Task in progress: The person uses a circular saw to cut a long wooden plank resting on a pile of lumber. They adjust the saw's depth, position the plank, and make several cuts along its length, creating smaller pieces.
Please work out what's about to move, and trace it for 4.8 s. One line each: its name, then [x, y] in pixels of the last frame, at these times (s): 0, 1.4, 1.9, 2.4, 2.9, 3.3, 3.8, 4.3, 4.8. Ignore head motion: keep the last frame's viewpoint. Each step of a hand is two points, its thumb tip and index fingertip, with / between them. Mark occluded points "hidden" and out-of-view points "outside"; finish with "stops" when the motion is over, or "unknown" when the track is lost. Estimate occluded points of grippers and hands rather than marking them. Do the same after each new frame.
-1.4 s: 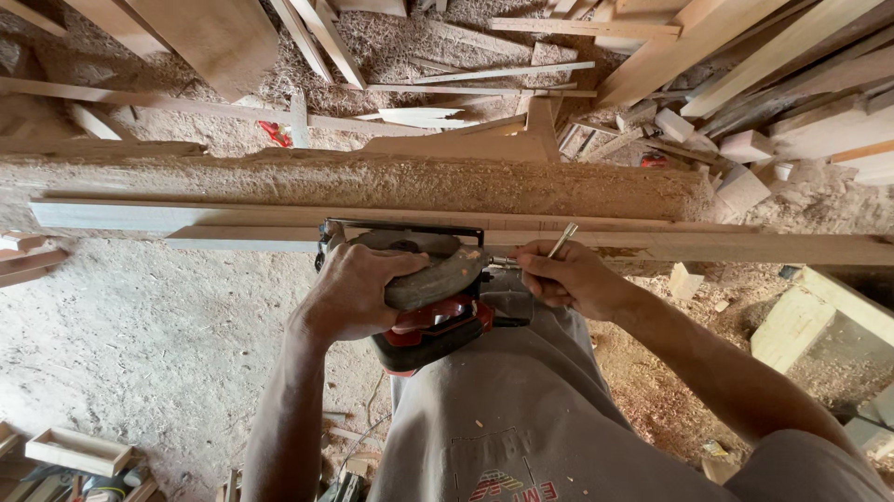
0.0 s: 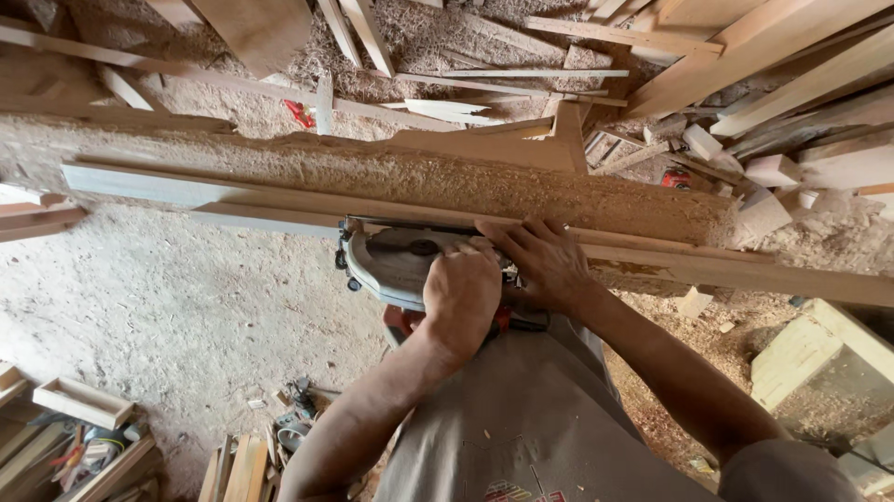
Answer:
red circular saw: [416, 276] [432, 295] [428, 287] [431, 286] [443, 268] [448, 273] [437, 278] stops
metal socket wrench: [556, 234] [536, 238] [536, 233] [536, 230] [565, 305] [564, 314] [556, 320] [571, 326] [563, 302]
left hand: [483, 269]/[471, 251] [482, 330]/[499, 287] [491, 331]/[496, 301] [490, 328]/[500, 296] [477, 307]/[504, 277] [479, 308]/[507, 279] [479, 309]/[503, 279] stops
right hand: [490, 293]/[484, 222] [499, 281]/[493, 232] [514, 265]/[493, 228] [508, 271]/[501, 222] [548, 303]/[528, 281] [539, 314]/[527, 295] [545, 294]/[518, 293] [539, 305]/[526, 280] [534, 304]/[514, 287]

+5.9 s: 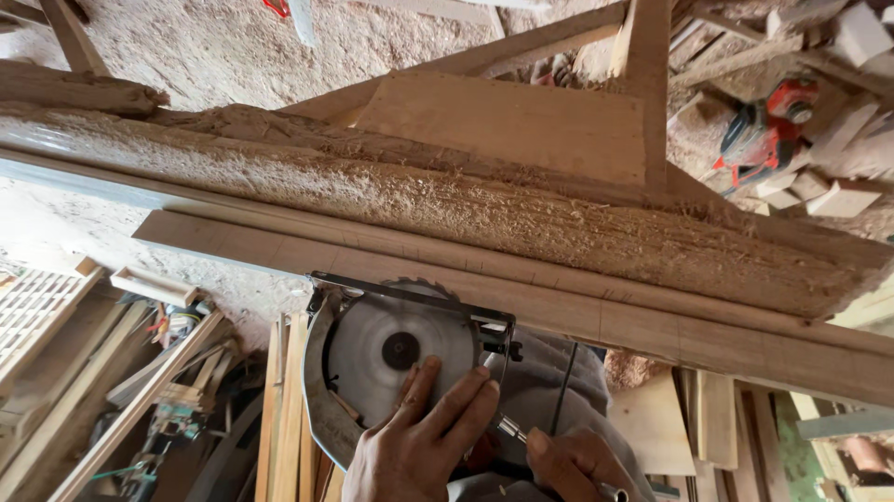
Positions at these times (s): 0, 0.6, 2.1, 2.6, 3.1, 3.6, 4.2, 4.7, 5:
red circular saw: [405, 374] [384, 397] outside outside outside outside outside outside outside
metal socket wrench: [559, 460] [539, 447] [579, 340] [526, 295] hidden hidden hidden hidden hidden
long wooden plank with a knot: [517, 305] [517, 305] [517, 305] [517, 305] [454, 339] [476, 311] [443, 310] [437, 291] [433, 284]
left hand: [459, 437]/[489, 384] [437, 455]/[472, 402] outside outside outside outside outside outside outside
right hand: [541, 459]/[553, 466] [524, 431]/[541, 479] [564, 347]/[572, 338] [540, 281]/[537, 269] [517, 272]/[507, 275] [531, 268]/[532, 256] [472, 285]/[470, 270] [490, 259]/[495, 245] [475, 268]/[489, 249]

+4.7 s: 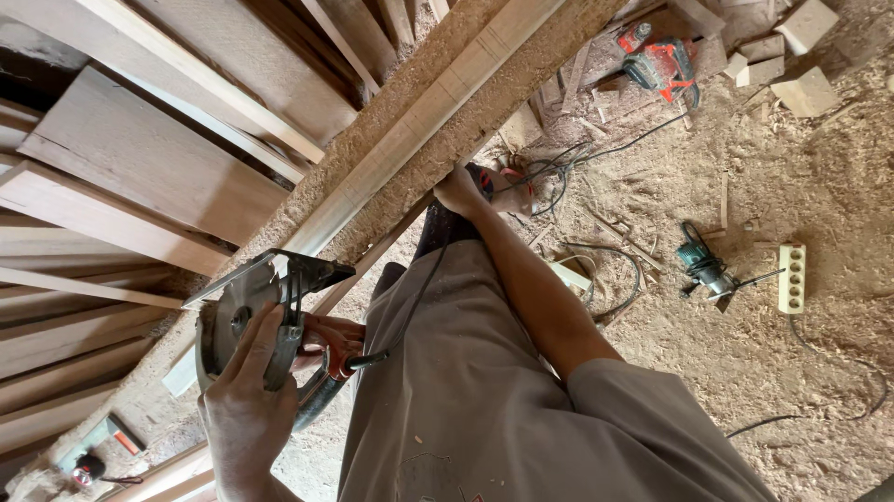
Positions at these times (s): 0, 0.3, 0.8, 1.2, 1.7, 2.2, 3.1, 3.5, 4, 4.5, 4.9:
red circular saw: [277, 332] [273, 329] [286, 294] [350, 235] [594, 253] [669, 379] [827, 379] [879, 315] outside outside outside
long wooden plank with a knot: [405, 223] [403, 223] [378, 221] [378, 221] [390, 254] [464, 247] [610, 219] [464, 186] [423, 211] [450, 173] [461, 175]
left hand: [276, 366]/[275, 312] [273, 360]/[275, 308] [303, 320]/[327, 274] [373, 263]/[413, 229] [383, 292]/[365, 265] [442, 289]/[442, 283] [578, 267]/[558, 257] [454, 235]/[423, 224] [413, 232]/[394, 218] [489, 152]/[459, 141] [494, 157]/[462, 148]
right hand: [430, 181]/[434, 175] [427, 196]/[434, 182] [383, 349]/[364, 342] [367, 335]/[328, 318] [551, 292]/[562, 226] [645, 374]/[690, 336] [772, 370]/[821, 319] [810, 314]/[843, 272] [878, 262]/outside outside outside

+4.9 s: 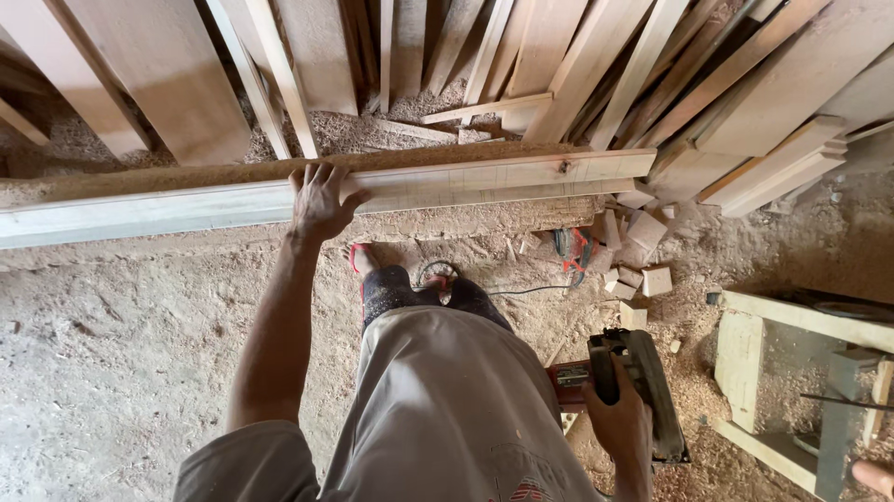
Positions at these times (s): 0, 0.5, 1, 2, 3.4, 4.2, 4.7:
red circular saw: [619, 390] [629, 402] [624, 415] [620, 388] [618, 395] [576, 314] [549, 256]
long wooden plank with a knot: [335, 194] [327, 195] [337, 224] [348, 237] [345, 217] [369, 223] [368, 220]
left hand: [370, 196]/[348, 172] [360, 201]/[334, 164] [354, 221]/[331, 209] [363, 248]/[346, 234] [354, 246]/[339, 199] [404, 238]/[402, 200] [413, 227]/[420, 192]
right hand: [586, 387]/[616, 359] [595, 395]/[628, 373] [597, 408]/[626, 389] [589, 391]/[616, 365] [591, 390]/[617, 368] [568, 350]/[581, 342] [541, 290]/[550, 285]

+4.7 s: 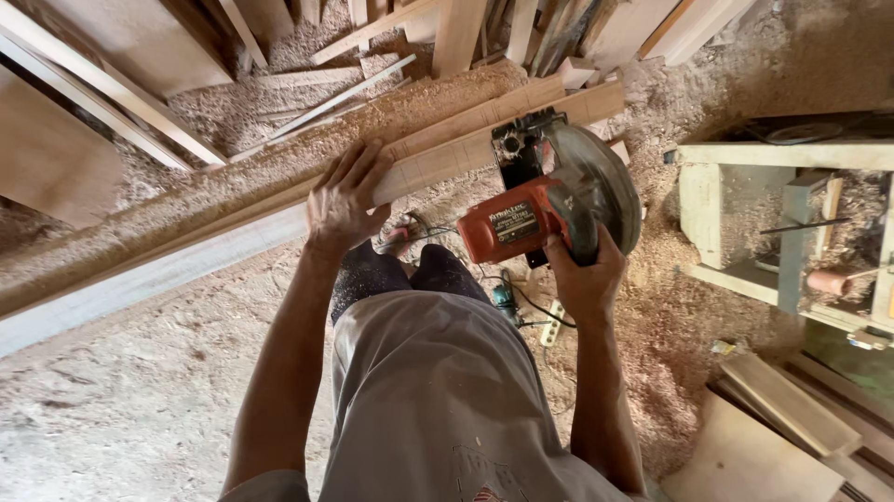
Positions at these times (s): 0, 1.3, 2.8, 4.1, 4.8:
red circular saw: [556, 198] [550, 174] [545, 155] [560, 176] [556, 166]
long wooden plank with a knot: [335, 202] [340, 196] [340, 193] [346, 186] [345, 183]
left hand: [386, 196]/[385, 153] [375, 190]/[395, 149] [370, 185]/[396, 148] [377, 178]/[396, 145] [376, 177]/[396, 141]
right hand: [554, 238]/[562, 230] [555, 218]/[558, 206] [551, 205]/[556, 189] [570, 222]/[579, 209] [567, 211]/[568, 204]

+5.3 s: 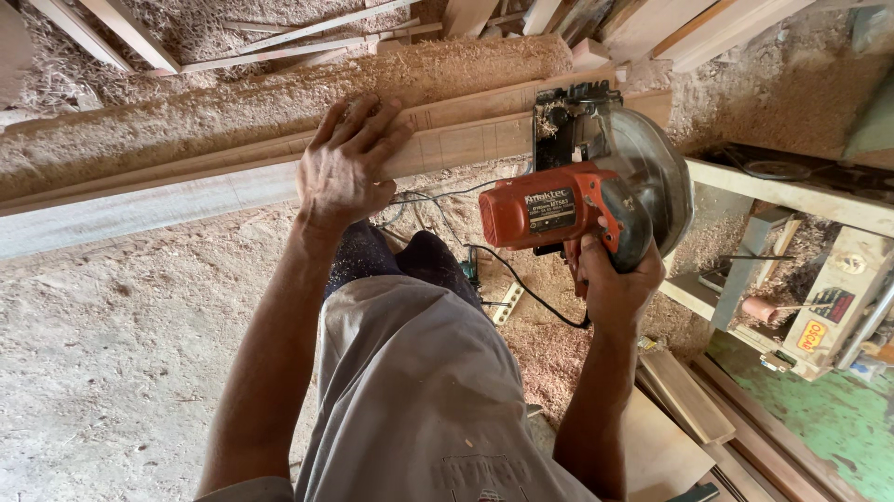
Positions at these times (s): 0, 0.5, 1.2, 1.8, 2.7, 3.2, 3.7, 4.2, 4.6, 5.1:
red circular saw: [590, 184] [585, 179] [588, 182] [607, 268] [579, 200] [575, 179] [577, 177] [579, 168] [581, 157] [580, 191]
long wooden plank with a knot: [342, 167] [337, 170] [334, 163] [318, 166] [369, 155] [373, 150] [382, 146] stops
left hand: [373, 167]/[405, 129] [364, 162]/[403, 130] [372, 160]/[404, 128] [314, 195]/[290, 138] [391, 165]/[375, 128] [389, 158]/[378, 120] [389, 153]/[382, 120] stops
right hand: [591, 236]/[598, 222] [587, 231]/[594, 215] [587, 237]/[596, 220] [609, 306]/[620, 284] [578, 246]/[584, 233] [576, 231]/[588, 220] [580, 229]/[587, 220] [580, 219]/[591, 206] [579, 209]/[588, 196] [583, 238]/[590, 225]

